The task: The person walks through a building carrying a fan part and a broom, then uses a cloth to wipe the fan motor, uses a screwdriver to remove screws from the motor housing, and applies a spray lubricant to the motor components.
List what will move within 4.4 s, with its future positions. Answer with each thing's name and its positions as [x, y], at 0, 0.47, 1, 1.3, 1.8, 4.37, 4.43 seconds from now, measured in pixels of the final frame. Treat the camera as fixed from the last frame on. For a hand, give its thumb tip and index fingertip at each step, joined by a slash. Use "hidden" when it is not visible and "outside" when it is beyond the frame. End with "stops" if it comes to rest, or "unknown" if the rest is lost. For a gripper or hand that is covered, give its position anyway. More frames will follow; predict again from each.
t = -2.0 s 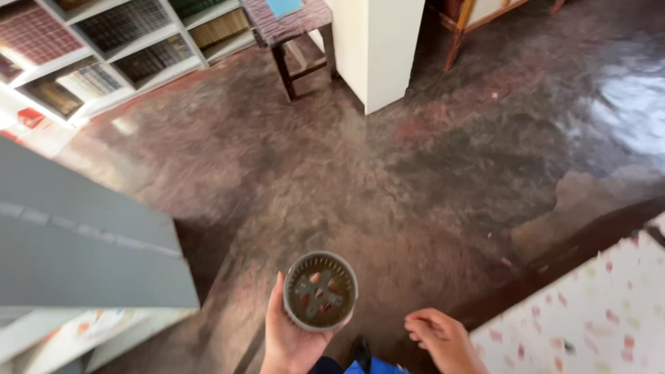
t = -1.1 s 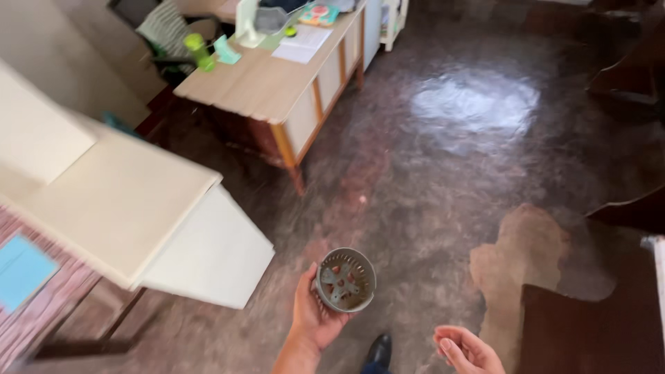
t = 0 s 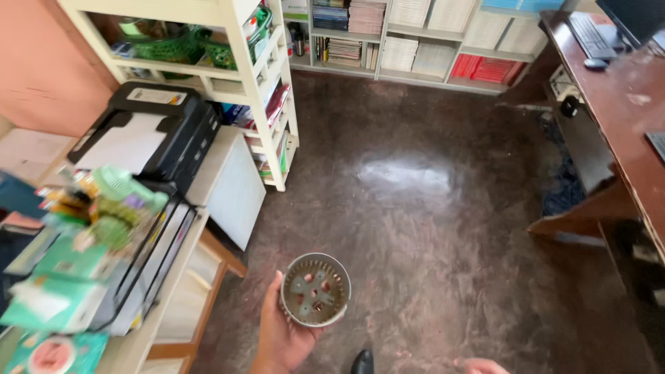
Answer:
gray vented fan motor cover: [315, 290] [313, 103] outside outside outside hidden outside
left hand: [280, 269]/[313, 266] [288, 90]/[303, 95] outside outside outside unknown

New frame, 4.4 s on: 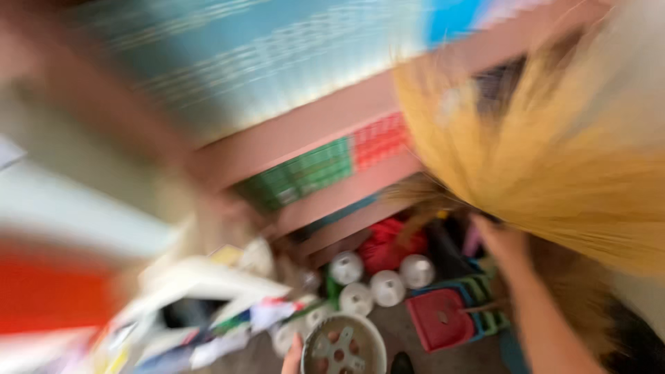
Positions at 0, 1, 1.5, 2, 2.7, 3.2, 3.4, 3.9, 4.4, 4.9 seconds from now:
gray vented fan motor cover: [344, 348] outside outside outside outside outside outside outside outside outside
straw broom with pink handle: [514, 177] outside outside [5, 199] outside outside outside outside outside outside
left hand: [288, 333]/[321, 335] outside outside outside outside outside outside outside outside outside
right hand: [475, 216]/[473, 249] outside outside [17, 237]/[25, 231] outside outside outside outside outside outside

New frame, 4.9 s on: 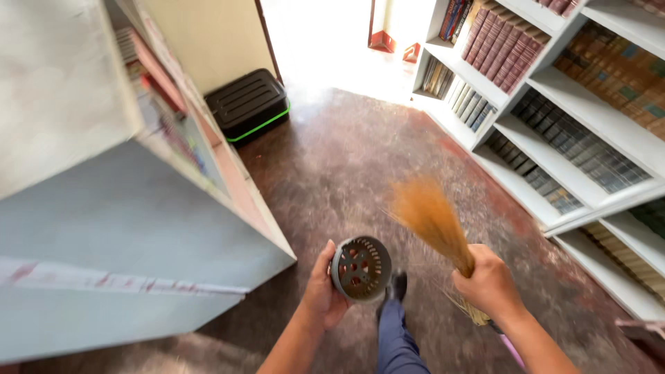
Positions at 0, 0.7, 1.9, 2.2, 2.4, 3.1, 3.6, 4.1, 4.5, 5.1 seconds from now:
gray vented fan motor cover: [361, 268] [298, 68] outside outside outside outside outside outside outside outside
straw broom with pink handle: [445, 237] [368, 28] outside outside outside outside outside outside outside outside
left hand: [331, 244]/[365, 251] [274, 61]/[295, 63] outside outside outside outside outside outside outside outside
right hand: [458, 268]/[463, 267] [372, 30]/[372, 29] outside outside outside outside outside outside outside outside

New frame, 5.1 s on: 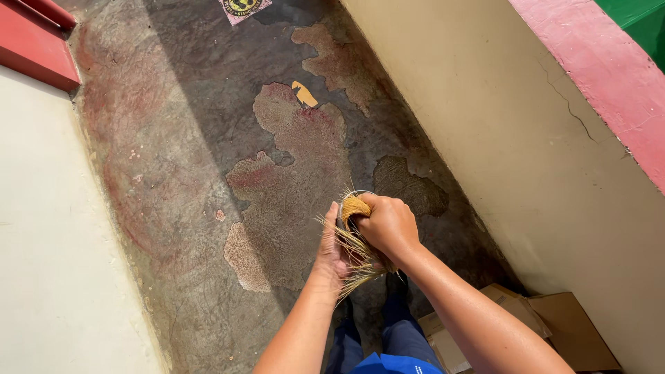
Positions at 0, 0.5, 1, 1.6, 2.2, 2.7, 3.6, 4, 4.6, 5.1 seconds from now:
gray vented fan motor cover: [347, 211] [360, 220] [343, 176] [321, 202] [317, 212] [332, 193] [326, 190] [335, 182] [349, 153] [329, 185]
straw broom with pink handle: [364, 239] [440, 224] [398, 244] [367, 187] [359, 217] [373, 222] [365, 223] [377, 208] [363, 205] [370, 231]
left hand: [337, 206]/[365, 207] [364, 224]/[333, 193] [352, 183]/[323, 153] [304, 193]/[311, 192] [312, 188]/[311, 181] [331, 184]/[311, 168] [325, 185]/[309, 169] [329, 173]/[318, 162] [331, 165]/[323, 151] [332, 183]/[303, 151]
right hand: [361, 220]/[354, 212] [386, 201]/[384, 208] [387, 222]/[385, 225] [381, 191]/[375, 162] [358, 211]/[350, 191] [370, 200]/[357, 189] [361, 200]/[358, 199] [377, 192]/[373, 188] [374, 179]/[367, 176] [356, 200]/[349, 201]

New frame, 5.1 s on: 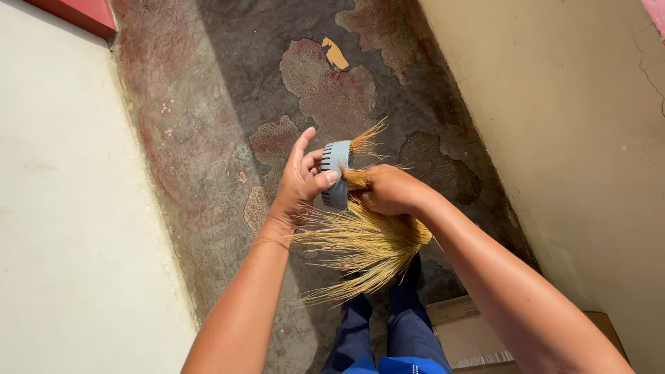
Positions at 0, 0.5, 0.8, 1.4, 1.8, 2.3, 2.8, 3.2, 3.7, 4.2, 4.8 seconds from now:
gray vented fan motor cover: [336, 173] [326, 179] [323, 176] [324, 175] [339, 176] [297, 165] [353, 179] [336, 186] [353, 163] [348, 178] [366, 176]
straw broom with pink handle: [376, 231] [371, 243] [370, 240] [358, 233] [376, 222] [444, 188] [410, 250] [366, 247] [446, 205] [449, 206] [392, 259]
left hand: [338, 174]/[313, 132] [328, 177]/[308, 142] [320, 170]/[305, 140] [327, 183]/[305, 149] [335, 182]/[307, 140] [302, 181]/[297, 117] [333, 167]/[327, 154] [318, 168]/[318, 164] [369, 204]/[378, 141] [353, 203]/[354, 154] [332, 168]/[346, 160]
right hand: [364, 195]/[358, 194] [353, 211]/[347, 212] [354, 204]/[348, 203] [354, 202]/[346, 201] [373, 190]/[360, 187] [457, 166]/[454, 158] [380, 211]/[369, 209] [364, 207]/[360, 209] [458, 185]/[457, 184] [458, 182]/[458, 178] [379, 214]/[379, 211]

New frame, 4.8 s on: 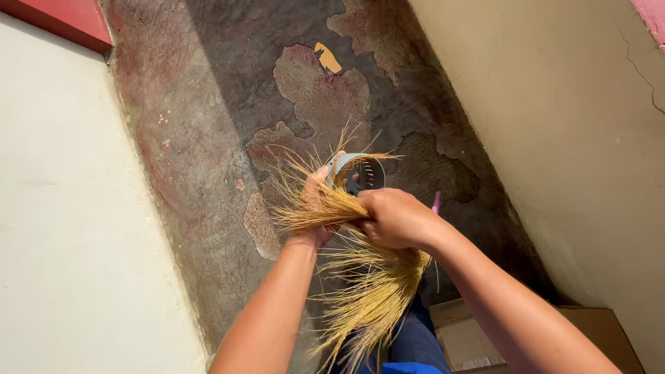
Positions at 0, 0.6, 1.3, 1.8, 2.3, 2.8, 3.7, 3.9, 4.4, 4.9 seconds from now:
gray vented fan motor cover: [357, 177] [318, 194] [335, 199] [339, 206] [304, 227] [274, 296] outside outside outside outside
straw broom with pink handle: [382, 260] [395, 250] [401, 265] [404, 250] [354, 191] [294, 264] outside outside outside outside
left hand: [322, 170]/[336, 161] [302, 171]/[315, 164] [324, 184]/[326, 172] [325, 192]/[326, 182] [323, 234]/[265, 185] [299, 307]/[229, 261] outside outside outside outside
right hand: [368, 215]/[368, 212] [372, 192]/[362, 153] [364, 203]/[353, 197] [372, 203]/[358, 200] [379, 188]/[365, 171] [309, 264]/[294, 254] outside outside outside outside

